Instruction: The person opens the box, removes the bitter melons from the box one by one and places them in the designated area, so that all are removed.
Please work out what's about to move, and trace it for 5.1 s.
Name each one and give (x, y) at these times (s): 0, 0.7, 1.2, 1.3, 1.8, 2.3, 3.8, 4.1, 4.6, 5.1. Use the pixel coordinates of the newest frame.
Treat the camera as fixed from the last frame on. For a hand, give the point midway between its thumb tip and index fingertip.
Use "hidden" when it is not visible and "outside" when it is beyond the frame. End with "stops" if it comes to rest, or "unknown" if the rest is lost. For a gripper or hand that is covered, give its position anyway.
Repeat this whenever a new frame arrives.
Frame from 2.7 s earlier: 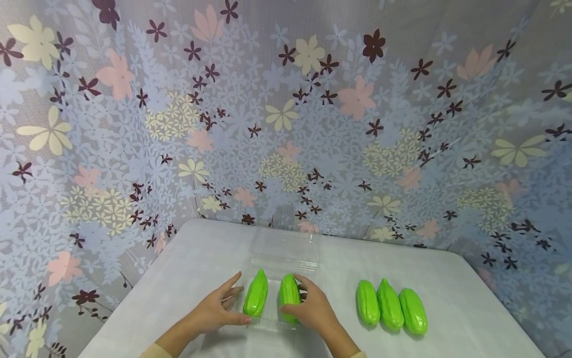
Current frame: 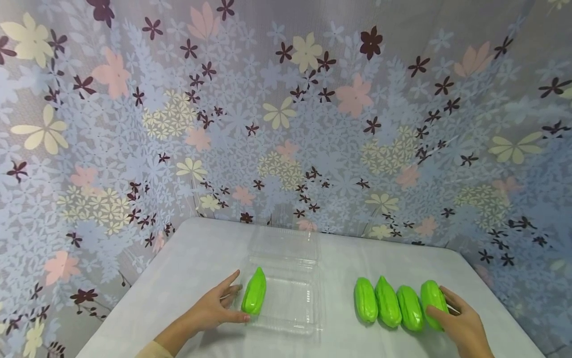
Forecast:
green bitter melon: (434, 304) (435, 316) stops
right hand: (437, 294) (444, 299) (445, 295) (445, 292) (425, 283) (387, 275) (288, 272) (272, 279) (257, 283) (256, 284)

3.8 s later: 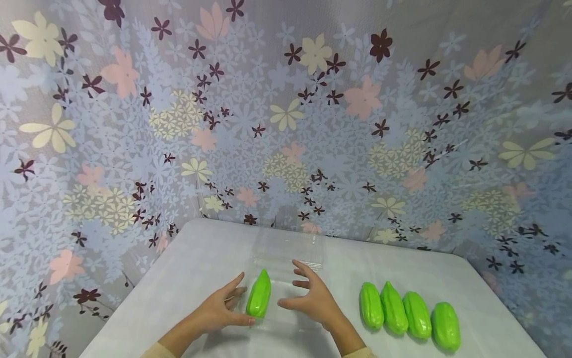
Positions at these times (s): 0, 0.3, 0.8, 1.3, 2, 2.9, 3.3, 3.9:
green bitter melon with pointed tip: (259, 295) (259, 295) (259, 296) (257, 293) (280, 282) (346, 287) (352, 297) (354, 302)
right hand: (294, 275) (277, 283) (262, 286) (260, 287) (285, 275) (349, 281) (354, 291) (355, 292)

